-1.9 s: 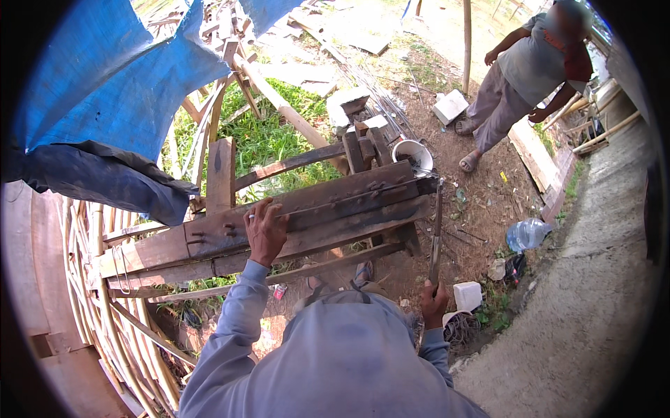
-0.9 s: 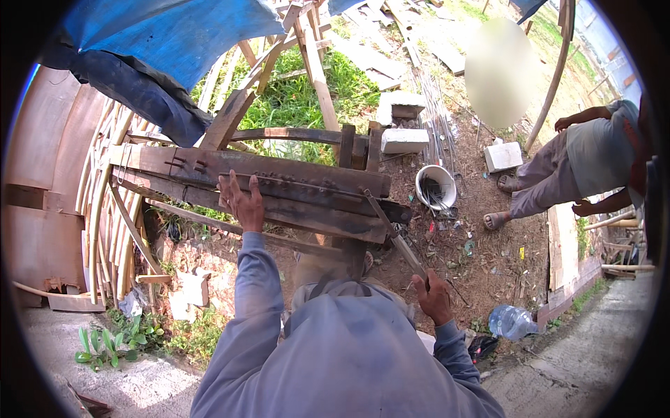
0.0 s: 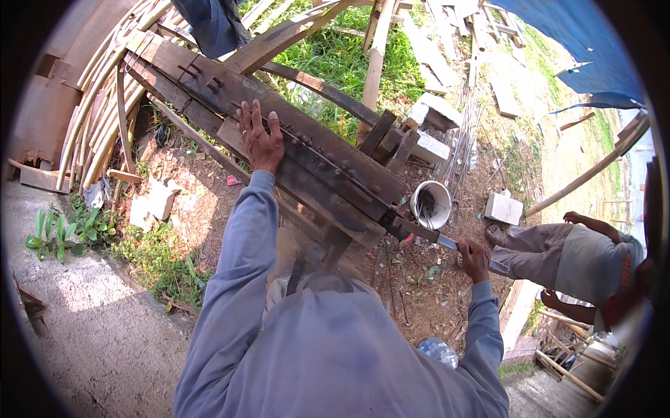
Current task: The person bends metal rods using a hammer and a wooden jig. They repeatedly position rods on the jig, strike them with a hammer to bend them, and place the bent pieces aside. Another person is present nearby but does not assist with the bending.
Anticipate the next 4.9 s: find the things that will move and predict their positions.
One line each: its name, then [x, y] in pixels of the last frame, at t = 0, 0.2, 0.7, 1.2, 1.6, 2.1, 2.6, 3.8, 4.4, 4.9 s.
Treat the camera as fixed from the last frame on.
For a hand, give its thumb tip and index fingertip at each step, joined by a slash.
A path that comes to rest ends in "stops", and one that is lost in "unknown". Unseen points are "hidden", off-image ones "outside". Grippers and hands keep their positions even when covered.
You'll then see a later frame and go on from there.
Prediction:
flat metal bending bar with notched tip: [448, 242] [442, 238] [447, 235] [457, 184] [439, 158] [446, 163] [455, 188] [409, 270] [384, 302] [338, 333]
long thin metal rod: [319, 157] [318, 156] [317, 157] [316, 156] [312, 151] [315, 149] [320, 149] [325, 144] [323, 141] [360, 166]
left hand: [274, 114]/[255, 100] [275, 114]/[256, 100] [276, 115]/[256, 101] [277, 115]/[257, 102] [279, 116]/[258, 102] [279, 115]/[260, 101] [279, 114]/[262, 101] [293, 106]/[274, 94] [286, 124]/[289, 118] [304, 132]/[306, 128]
right hand: [459, 242]/[460, 250] [454, 237]/[457, 245] [458, 233]/[464, 242] [463, 160]/[472, 168] [442, 132]/[451, 139] [447, 133]/[456, 146] [467, 162]/[470, 177] [422, 289]/[417, 295] [398, 307]/[382, 308] [340, 339]/[332, 336]

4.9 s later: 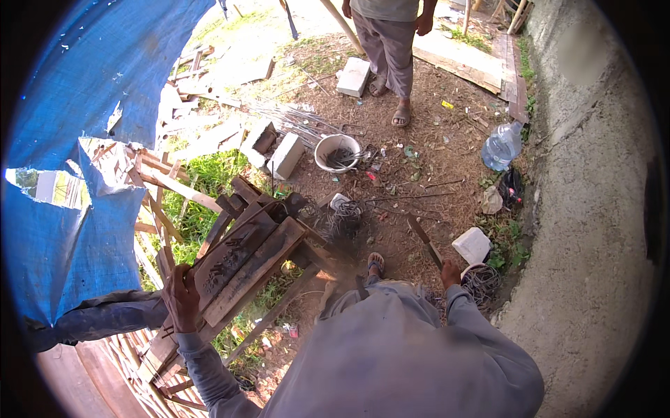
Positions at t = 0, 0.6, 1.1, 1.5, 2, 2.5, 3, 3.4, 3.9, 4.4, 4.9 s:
flat metal bending bar with notched tip: [439, 261] [437, 306] [429, 306] [432, 296] [465, 254] hidden hidden hidden hidden [328, 312] [319, 326]
long thin metal rod: [225, 236] [405, 183] hidden hidden hidden hidden hidden hidden hidden hidden hidden
left hand: [194, 270]/[192, 268] [389, 176]/[388, 162] [335, 292]/[335, 294] [329, 315]/[334, 320] [357, 260]/[362, 265] [368, 223]/[369, 225] [380, 287]/[380, 289] [419, 299]/[422, 300] [411, 335]/[414, 334] [373, 382]/[375, 379] [339, 383]/[345, 380]
right hand: [445, 260]/[443, 267] [431, 318]/[434, 318] [433, 314]/[430, 323] [439, 296]/[439, 312] [463, 255]/[466, 271] [438, 210]/[445, 210] [419, 201]/[418, 198] [402, 214]/[402, 209] [390, 249]/[387, 243] [334, 317]/[339, 300] [318, 315]/[323, 302]

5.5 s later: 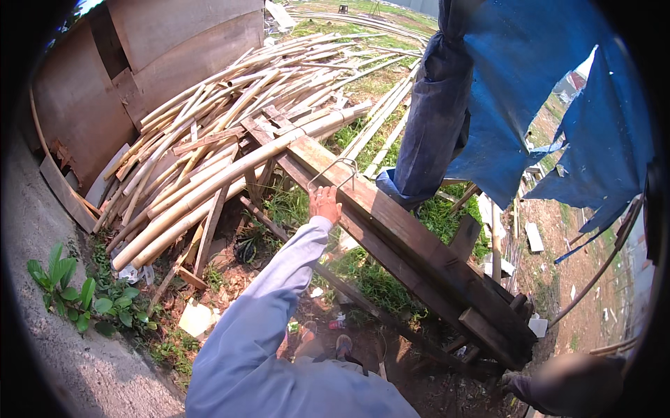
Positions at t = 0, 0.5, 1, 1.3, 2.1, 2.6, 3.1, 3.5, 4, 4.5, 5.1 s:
flat metal bending bar with notched tip: [383, 373] [395, 385] [496, 364] [509, 380] [522, 377] [536, 363] [541, 364] [518, 376] [504, 399] [510, 392] [506, 384]
metal rod bent into a rectangular loop: [334, 176] [384, 230] [461, 368] [479, 376] [506, 367] [509, 363] [523, 349] [534, 338] [533, 341] [531, 336] [532, 327]
left hand: [338, 207]/[332, 190] [368, 237]/[372, 244] [433, 387]/[437, 381] [453, 386]/[457, 379] [508, 350]/[496, 353] [516, 345]/[509, 366] [510, 360]/[533, 336] [522, 347]/[544, 330] [526, 344]/[551, 338] [520, 341]/[544, 339] [528, 335]/[538, 325]
right hand: [383, 379]/[388, 383] [380, 399]/[379, 405] [477, 376]/[471, 376] [491, 386]/[483, 388] [511, 377]/[508, 372] [518, 370]/[516, 368] [531, 369]/[525, 371] [509, 385]/[501, 389] [502, 407]/[496, 414] [507, 398]/[505, 402] [503, 386]/[500, 394]

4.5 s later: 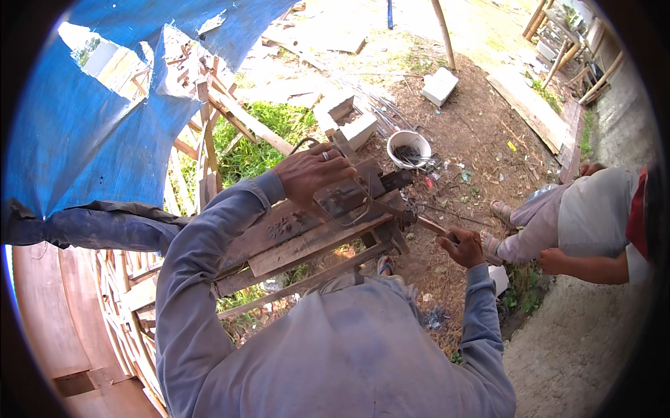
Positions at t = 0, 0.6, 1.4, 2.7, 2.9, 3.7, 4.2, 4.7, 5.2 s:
flat metal bending bar with notched tip: [435, 229] [426, 217] [426, 237] [423, 245] [418, 245] [384, 257] [435, 230] [436, 230] [418, 247]
metal rod bent into a rectangular loop: [340, 188] [349, 160] [354, 167] [356, 168] [357, 168] [361, 165] [349, 168] stops
left hand: [323, 221]/[356, 171] [350, 180]/[354, 149] [352, 136]/[344, 134] [362, 135]/[353, 131] [362, 132]/[353, 127] [377, 130]/[369, 126] [339, 127]/[333, 136] [330, 124]/[326, 134] [333, 122]/[329, 131]
right hand: [437, 242]/[448, 239] [423, 226]/[437, 231] [419, 245]/[433, 245] [425, 256]/[440, 268] [421, 260]/[436, 271] [384, 278]/[393, 295] [438, 241]/[454, 250] [435, 244]/[452, 253] [416, 262]/[431, 277]

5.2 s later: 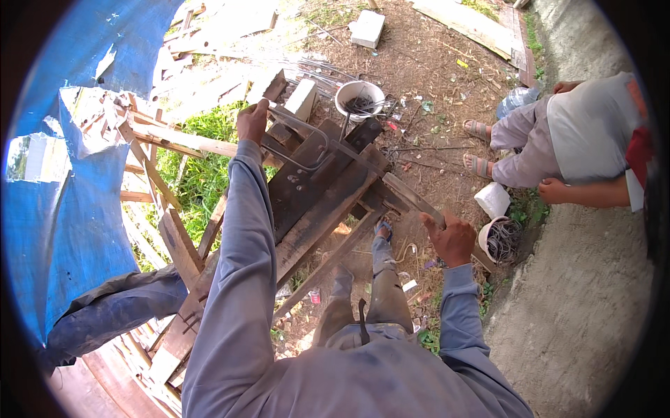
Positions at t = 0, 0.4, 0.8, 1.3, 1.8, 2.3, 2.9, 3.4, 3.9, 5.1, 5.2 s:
flat metal bending bar with notched tip: [416, 200] [411, 199] [416, 150] [323, 79] [305, 72] [328, 62] [316, 76] [312, 100] [387, 117] [424, 103] [425, 105]
metal rod bent into a rectangular loop: [297, 141] [296, 138] [303, 136] [309, 172] [300, 136] [309, 124] [306, 124] [312, 142] [318, 141] stops
left hand: [265, 99]/[265, 111] [260, 96]/[259, 111] [233, 133]/[232, 165] [263, 199]/[282, 212] [288, 106]/[289, 113] [301, 91]/[297, 93] [290, 128]/[287, 120] [287, 131]/[290, 134] [304, 134]/[301, 134] [302, 134]/[298, 138] [302, 135]/[297, 138]
right hand: [420, 217]/[441, 226] [416, 214]/[438, 222] [417, 188]/[412, 186] [335, 141]/[329, 138] [322, 115]/[333, 116] [325, 102]/[333, 106] [324, 113]/[333, 116] [332, 131]/[347, 125] [402, 144]/[412, 157] [436, 111]/[453, 103] [436, 112]/[453, 105]

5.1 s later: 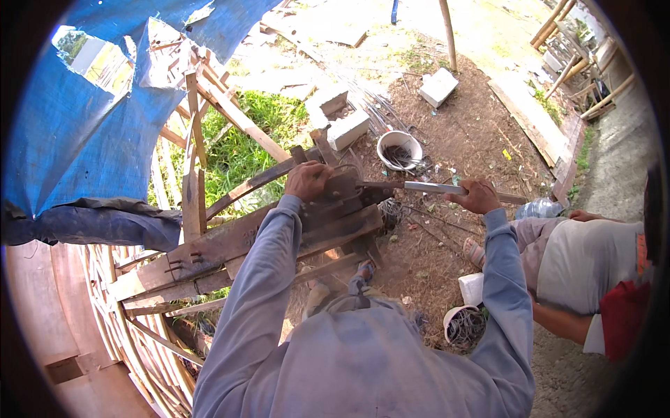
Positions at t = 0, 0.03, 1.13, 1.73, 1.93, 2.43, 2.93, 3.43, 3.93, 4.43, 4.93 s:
flat metal bending bar with notched tip: [440, 188] [440, 190] [419, 253] [433, 239] [424, 241] [404, 242] [388, 254] [384, 253] [378, 219] [350, 188] [361, 191]
metal rod bent into a rectangular loop: [343, 183] [344, 184] [345, 187] [350, 181] [357, 185] [343, 147] [343, 153] [333, 154] [232, 133] [231, 225] [218, 229]
left hand: [331, 171]/[327, 171] [331, 171]/[327, 171] [332, 166]/[327, 168] [332, 166]/[326, 169] [333, 167]/[330, 171] [309, 138]/[309, 168] [326, 151]/[325, 178] [317, 129]/[328, 139] [215, 135]/[224, 168] [201, 226]/[214, 246] [196, 230]/[205, 254]
right hand: [445, 200]/[464, 198] [445, 201]/[464, 199] [417, 264]/[431, 277] [432, 251]/[452, 258] [425, 258]/[442, 260] [405, 264]/[415, 276] [389, 265]/[402, 279] [380, 265]/[392, 277] [384, 240]/[391, 234] [365, 217]/[370, 205] [373, 216]/[387, 202]

